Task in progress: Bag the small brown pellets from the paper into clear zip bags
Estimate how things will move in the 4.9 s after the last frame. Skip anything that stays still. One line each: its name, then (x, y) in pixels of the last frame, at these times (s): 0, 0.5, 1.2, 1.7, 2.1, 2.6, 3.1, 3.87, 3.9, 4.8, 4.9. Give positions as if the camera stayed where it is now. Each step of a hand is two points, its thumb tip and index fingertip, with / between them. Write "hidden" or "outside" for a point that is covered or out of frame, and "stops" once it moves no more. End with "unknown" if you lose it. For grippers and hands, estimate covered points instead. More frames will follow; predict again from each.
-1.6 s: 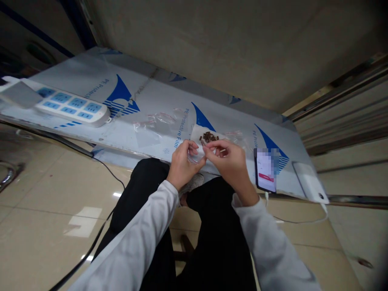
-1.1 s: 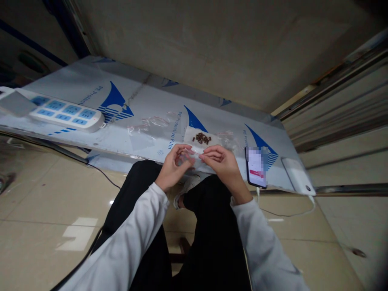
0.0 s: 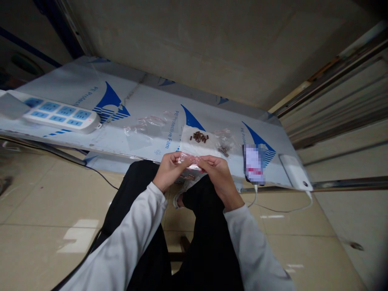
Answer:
clear zip bag: (192, 168) (193, 174) (205, 167) (221, 143) (225, 144) stops
clear zip bag: (139, 135) (139, 135) (139, 135) (139, 135) (139, 135) (140, 138) (158, 145) (203, 164) (203, 165) (197, 177) (197, 176)
left hand: (197, 159)/(195, 161) (195, 155)/(196, 163) (196, 151)/(200, 166) (179, 144)/(185, 155) (151, 141)/(166, 154) (133, 143)/(154, 157) (151, 140)/(150, 140) (191, 159)/(186, 161) (191, 161)/(186, 163) (206, 201)/(207, 158) (206, 195)/(207, 163)
right hand: (196, 159)/(195, 160) (202, 159)/(202, 164) (214, 150)/(213, 152) (222, 132)/(224, 127) (155, 137)/(156, 135) (146, 149)/(147, 154) (183, 141)/(182, 144) (212, 162)/(214, 156) (208, 165)/(210, 159) (198, 179)/(199, 174) (199, 178)/(199, 173)

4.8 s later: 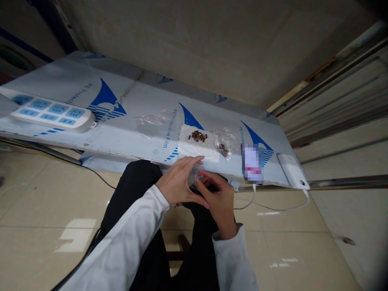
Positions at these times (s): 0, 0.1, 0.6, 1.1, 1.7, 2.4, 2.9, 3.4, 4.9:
clear zip bag: (196, 179) (195, 178) (198, 178) (185, 164) (184, 161) (181, 160) (180, 157) (179, 157) (186, 160)
left hand: (205, 202)/(205, 159) (204, 196)/(205, 163) (202, 187)/(203, 171) (201, 167)/(192, 163) (197, 162)/(191, 159) (194, 160)/(191, 157) (195, 155)/(189, 154) (195, 155)/(188, 153) (194, 163)/(190, 151)
right hand: (197, 180)/(198, 174) (198, 179)/(198, 173) (197, 178)/(194, 169) (206, 139)/(208, 133) (206, 137)/(202, 134) (185, 161)/(183, 155) (205, 142)/(203, 140) (206, 141)/(204, 138) (197, 159)/(197, 159)

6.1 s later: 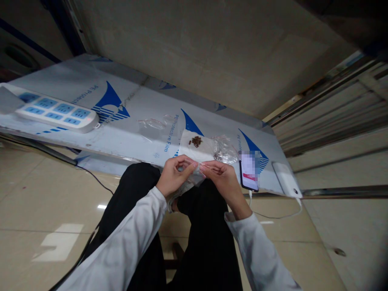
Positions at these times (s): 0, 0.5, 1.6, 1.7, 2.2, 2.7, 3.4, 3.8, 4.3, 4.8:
clear zip bag: (195, 175) (196, 179) (228, 147) (224, 147) stops
clear zip bag: (156, 124) (156, 124) (156, 124) (156, 124) (157, 126) (178, 164) (187, 164) (190, 167) (191, 177) (180, 164)
left hand: (200, 166)/(197, 167) (204, 170)/(200, 172) (164, 143)/(179, 153) (157, 143)/(173, 152) (142, 144)/(160, 154) (184, 155)/(180, 155) (182, 153)/(179, 147) (187, 157)/(183, 165) (200, 181)/(202, 164) (193, 166)/(188, 155)
right hand: (200, 168)/(201, 167) (202, 171)/(202, 174) (237, 137)/(241, 131) (227, 130)/(229, 123) (160, 125)/(160, 124) (184, 160)/(181, 157) (194, 165)/(193, 162) (199, 173)/(196, 165) (192, 181)/(190, 181) (198, 145)/(197, 142)

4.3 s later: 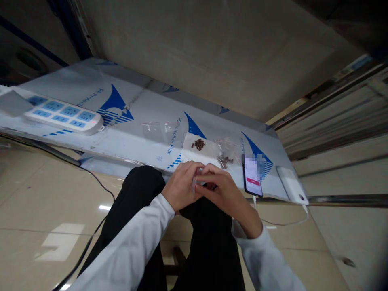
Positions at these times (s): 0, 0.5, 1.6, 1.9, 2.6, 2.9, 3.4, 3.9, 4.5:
clear zip bag: (195, 183) (183, 169) (185, 170) (185, 166) (178, 164) (180, 168) (186, 174) (186, 174) (186, 166)
left hand: (203, 186)/(205, 169) (196, 170)/(191, 159) (195, 171)/(194, 160) (197, 166)/(192, 157) (192, 164)/(188, 155) (193, 167)/(190, 157) (185, 158)/(188, 148) (189, 157)/(188, 158) (181, 151)/(179, 153)
right hand: (196, 186)/(193, 186) (201, 148)/(199, 145) (189, 169)/(185, 166) (205, 155)/(204, 152) (193, 146)/(192, 145) (185, 166)/(184, 163) (199, 160)/(196, 158) (200, 161)/(197, 157) (206, 146)/(206, 145)

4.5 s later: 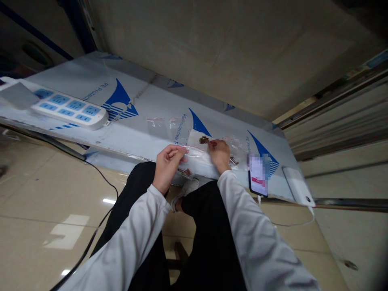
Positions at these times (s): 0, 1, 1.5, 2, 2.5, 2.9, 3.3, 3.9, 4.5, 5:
clear zip bag: (193, 163) (200, 165) (199, 167) (199, 168) (198, 173) (199, 175) (201, 178) (213, 179) (234, 151) (234, 149)
left hand: (187, 148)/(184, 150) (196, 154)/(195, 154) (197, 157)/(195, 156) (198, 161)/(198, 158) (200, 163)/(198, 163) (202, 165)/(200, 165) (207, 171)/(204, 172) (208, 165)/(210, 181) (165, 141)/(182, 156) (156, 140)/(173, 154)
right hand: (210, 144)/(210, 143) (211, 153)/(210, 155) (204, 163)/(199, 162) (206, 163)/(210, 155) (204, 166)/(204, 166) (206, 168)/(206, 167) (208, 174)/(208, 173) (231, 170)/(230, 166) (213, 147)/(213, 138) (177, 122)/(176, 121)

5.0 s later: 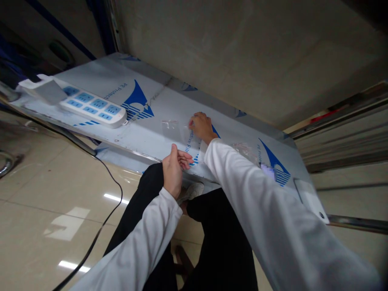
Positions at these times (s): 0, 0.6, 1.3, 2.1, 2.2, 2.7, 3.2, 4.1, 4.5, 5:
clear zip bag: (189, 129) (219, 174) (225, 187) (228, 195) (227, 193) (226, 186) (218, 175) (216, 174) (214, 173) (216, 177)
left hand: (175, 143)/(190, 158) (225, 180)/(215, 152) (224, 189)/(226, 165) (226, 203)/(227, 174) (226, 204)/(225, 173) (227, 191)/(225, 178) (232, 188)/(217, 170) (224, 179)/(215, 166) (222, 178)/(214, 165) (222, 179)/(217, 168)
right hand: (191, 126)/(190, 124) (220, 168)/(213, 173) (218, 181)/(210, 178) (221, 195)/(214, 186) (220, 196)/(213, 181) (225, 181)/(222, 178) (219, 147)/(214, 143) (222, 149)/(221, 147) (224, 149)/(221, 146) (214, 175)/(212, 168)

